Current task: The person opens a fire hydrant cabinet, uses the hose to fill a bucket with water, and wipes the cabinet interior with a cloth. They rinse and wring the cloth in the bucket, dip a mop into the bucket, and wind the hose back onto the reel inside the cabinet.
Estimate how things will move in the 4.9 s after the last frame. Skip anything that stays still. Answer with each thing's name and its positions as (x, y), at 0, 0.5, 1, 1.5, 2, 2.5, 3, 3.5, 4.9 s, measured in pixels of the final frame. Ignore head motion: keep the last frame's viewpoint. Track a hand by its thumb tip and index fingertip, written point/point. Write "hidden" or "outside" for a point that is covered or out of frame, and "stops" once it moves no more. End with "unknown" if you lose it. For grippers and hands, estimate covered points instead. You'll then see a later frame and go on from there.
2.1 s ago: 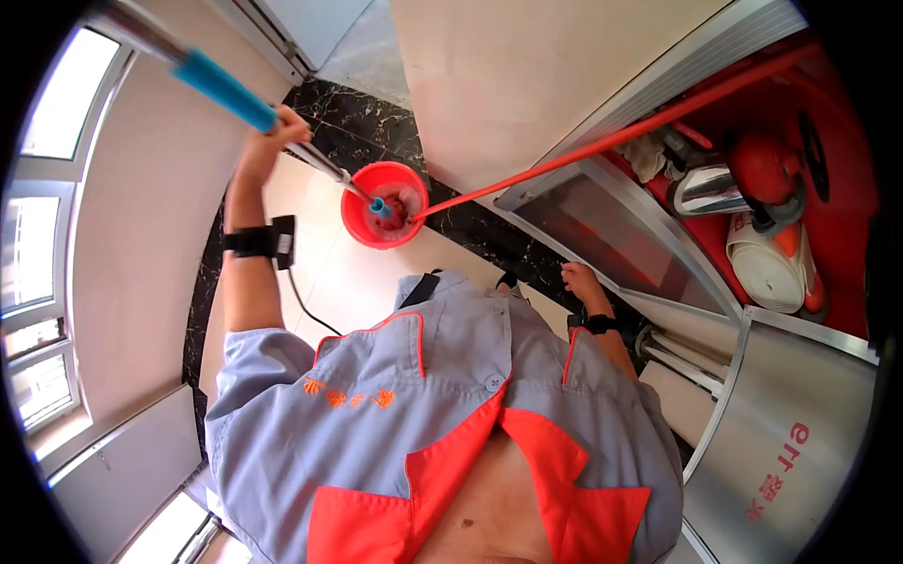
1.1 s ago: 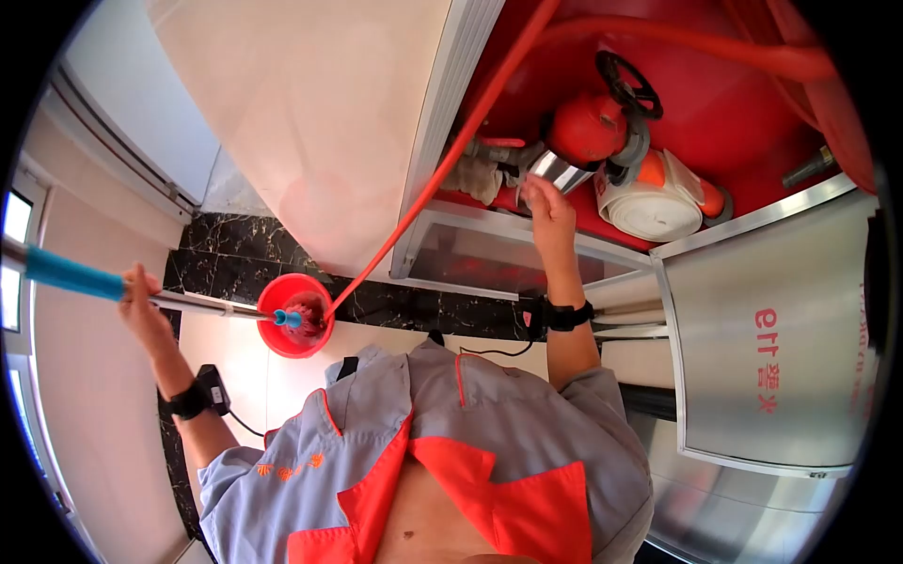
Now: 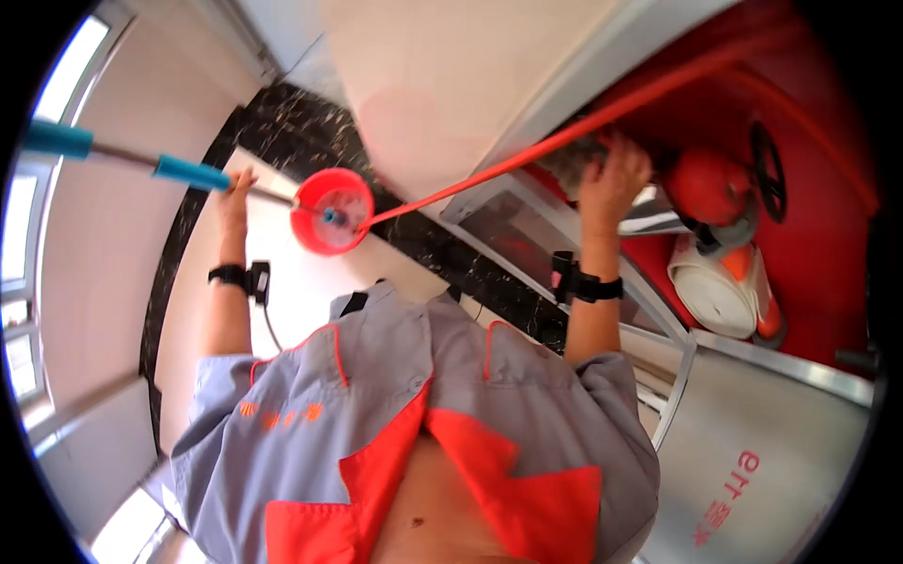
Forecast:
mop with blue-grip metal handle and pink head: (247, 189) (247, 190) (256, 187) (255, 191) (254, 193) (257, 194) (252, 195) (245, 197) (245, 162)
left hand: (248, 170)/(247, 177) (249, 170)/(246, 176) (251, 168)/(249, 174) (251, 170)/(249, 176) (253, 175)/(250, 180) (254, 175)/(252, 181) (255, 178)/(251, 184) (242, 177)/(241, 187) (252, 141)/(250, 148)
right hand: (600, 157)/(617, 131) (597, 154)/(610, 129) (587, 165)/(606, 141) (583, 167)/(606, 135) (567, 193)/(581, 170) (551, 172)/(563, 147) stops

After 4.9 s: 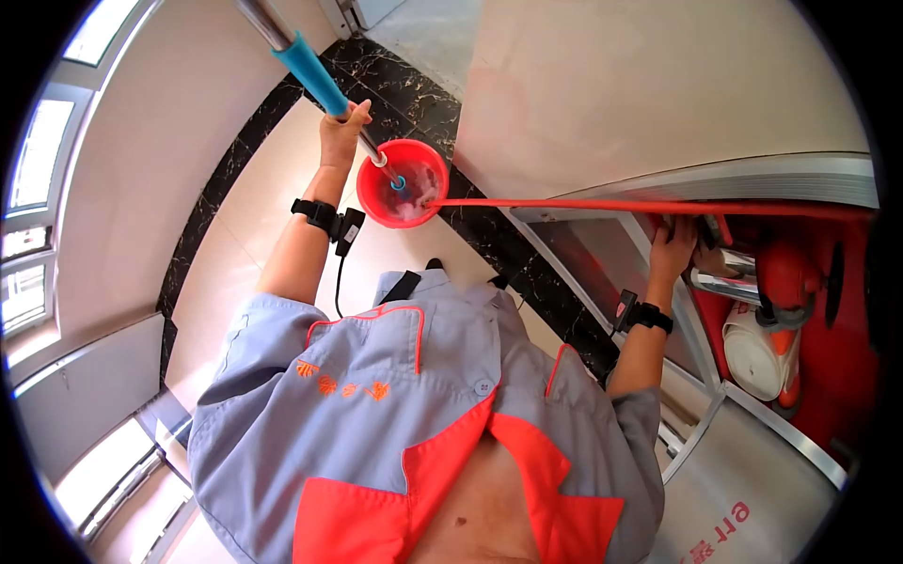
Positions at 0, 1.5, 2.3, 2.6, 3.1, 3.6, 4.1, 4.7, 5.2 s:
mop with blue-grip metal handle and pink head: (356, 127) (278, 125) (305, 198) (305, 211) (293, 221) (341, 200) (349, 194) (361, 185) (376, 179)
left hand: (368, 105)/(363, 113) (274, 115)/(279, 118) (318, 194)/(308, 197) (310, 218)/(301, 219) (246, 251)/(234, 249) (337, 213)/(332, 206) (329, 211)/(323, 201) (377, 153)/(376, 160) (384, 172)/(390, 156)
right hand: (666, 224)/(681, 205) (396, 179)/(396, 191) (308, 191)/(303, 197) (358, 208)/(352, 220) (356, 184)/(354, 192) (345, 188)/(349, 191) (399, 170)/(388, 173) (387, 176)/(381, 179) (401, 163)/(391, 165)

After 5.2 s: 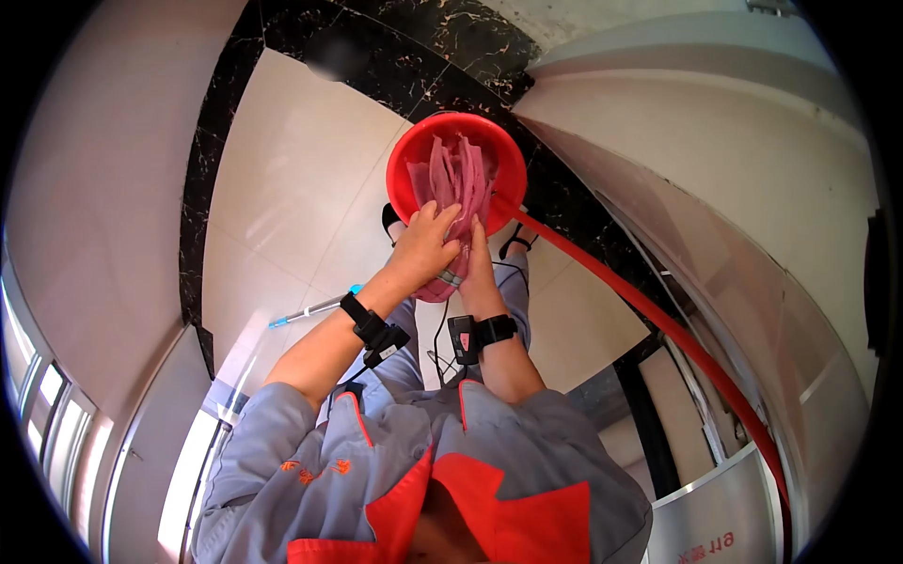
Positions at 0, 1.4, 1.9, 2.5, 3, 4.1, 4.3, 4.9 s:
mop with blue-grip metal handle and pink head: (440, 254) (439, 267) (443, 270) (463, 252) (460, 247) (448, 259) stops
left hand: (453, 244)/(456, 207) (447, 225)/(458, 190) (459, 231)/(472, 202) (456, 172)/(465, 149) (448, 142)/(475, 152) (481, 181)/(475, 159) (440, 140)/(456, 143) (456, 160)/(464, 158)
right hand: (477, 217)/(456, 208) (460, 225)/(442, 218) (482, 208)/(455, 204) (510, 185)/(478, 180) (496, 193)/(464, 191) (463, 207)/(455, 194) (474, 217)/(454, 204) (471, 226)/(468, 199)

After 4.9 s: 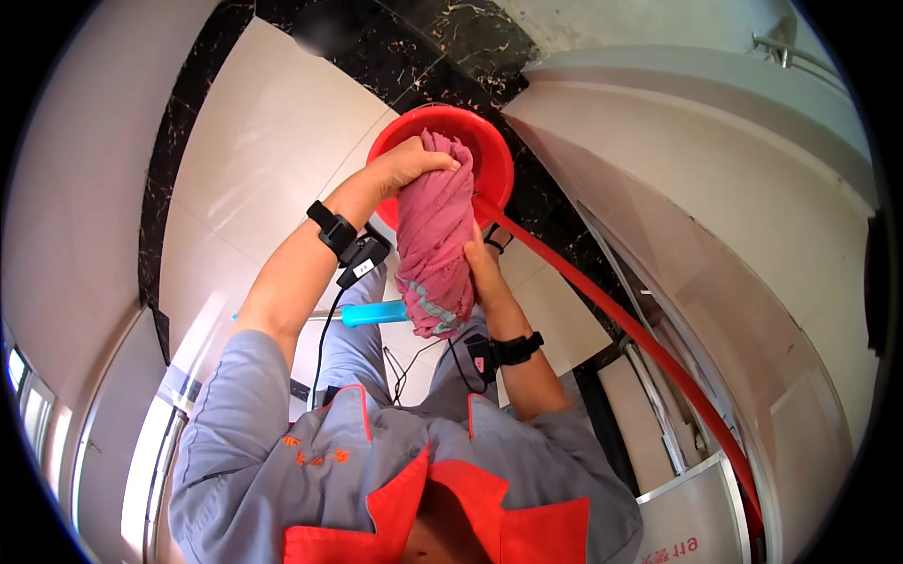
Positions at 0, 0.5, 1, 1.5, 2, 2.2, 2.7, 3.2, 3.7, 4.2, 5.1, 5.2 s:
mop with blue-grip metal handle and pink head: (435, 265) (429, 276) (448, 277) (438, 279) (427, 280) (422, 297) (435, 282) (445, 288) (431, 300) (435, 301) (306, 279) (279, 249)
left hand: (454, 163)/(462, 160) (469, 187)/(458, 182) (414, 138)/(439, 143) (447, 172)/(454, 165) (476, 190)/(475, 173) (482, 198)/(484, 182) (491, 154)/(485, 157) (493, 188)/(487, 186) (488, 202)/(483, 195) (501, 198)/(499, 185) (288, 276)/(300, 281) (270, 250)/(284, 256)
right hand: (466, 239)/(460, 206) (437, 239)/(450, 204) (477, 251)/(461, 210) (471, 258)/(453, 219) (427, 269)/(444, 220) (423, 256)/(434, 216) (446, 270)/(449, 220) (456, 288)/(455, 231) (428, 257)/(444, 218) (439, 252)/(448, 220) (494, 123)/(463, 108) (503, 102)/(477, 84)

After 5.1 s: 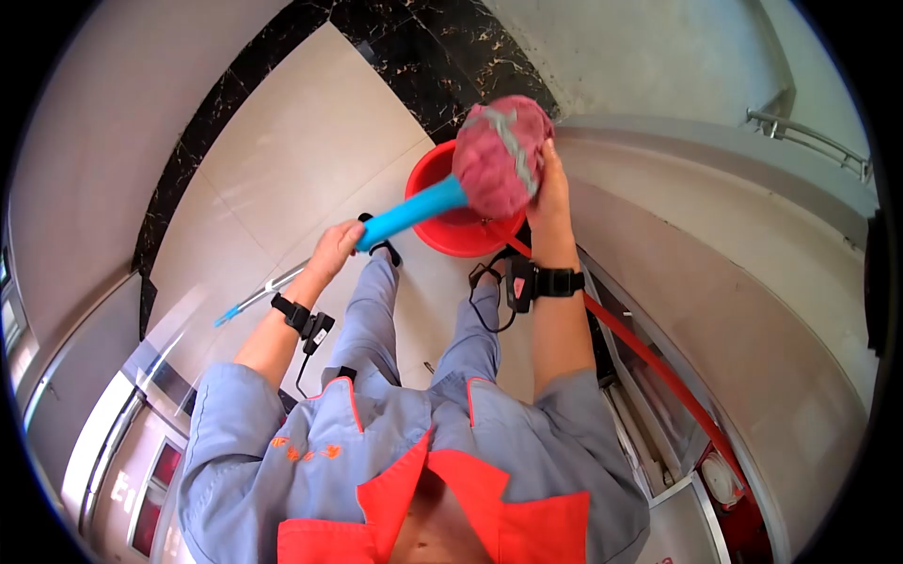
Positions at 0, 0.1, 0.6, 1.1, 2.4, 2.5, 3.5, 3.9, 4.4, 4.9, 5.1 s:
mop with blue-grip metal handle and pink head: (395, 221) (370, 198) (285, 214) (322, 25) (772, 139) (718, 150) stops
red rubber hose with brass nozzle: (656, 364) (656, 364) (656, 364) (656, 364) (656, 364) (656, 364) (656, 364) (656, 364) (633, 325) (609, 348) (593, 380)
left hand: (362, 226)/(362, 239) (360, 198)/(359, 212) (270, 230)/(268, 223) (356, 63)/(349, 63) (813, 268)/(813, 256) (773, 282)/(773, 275) (507, 354)/(493, 336) (439, 368)/(434, 356) (419, 347)/(419, 340) (509, 288)/(514, 279) (526, 291)/(531, 290)
right hand: (553, 142)/(531, 132) (562, 130)/(542, 120) (536, 263)/(525, 250) (592, 335)/(581, 316) (657, 465)/(657, 443) (665, 455)/(661, 438) (747, 463)/(758, 463) (636, 423)/(639, 415) (585, 307)/(587, 301) (590, 391)/(602, 372) (582, 421)/(594, 403)

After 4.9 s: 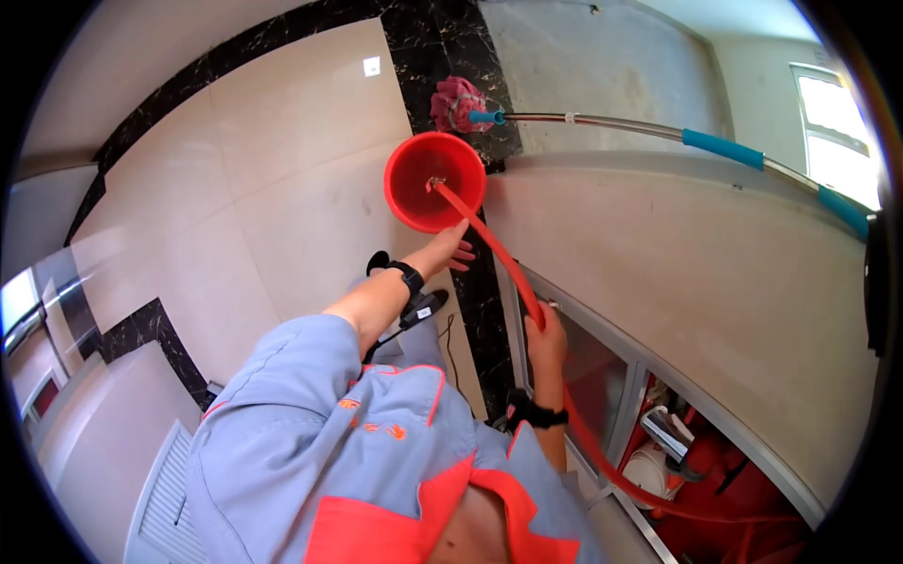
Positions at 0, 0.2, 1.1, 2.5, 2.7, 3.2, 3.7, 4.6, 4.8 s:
red rubber hose with brass nozzle: (539, 317) (520, 352) (473, 296) (477, 290) (473, 293) (540, 390) (615, 418) (662, 374) (662, 352)
round red hose reel: outside outside outside outside outside outside outside (790, 511) (792, 508)
left hand: (466, 218)/(466, 227) (477, 232)/(480, 238) (437, 240)/(437, 246) (452, 245)/(452, 238) (447, 246)/(447, 237) (419, 268)/(407, 266) (625, 482)/(651, 452) (624, 472)/(632, 460) (610, 438)/(616, 427)
right hand: (529, 319)/(541, 303) (518, 356)/(530, 342) (463, 257)/(464, 262) (482, 227)/(474, 251) (491, 233)/(472, 257) (510, 351)/(515, 348) (515, 416)/(517, 403) outside unknown

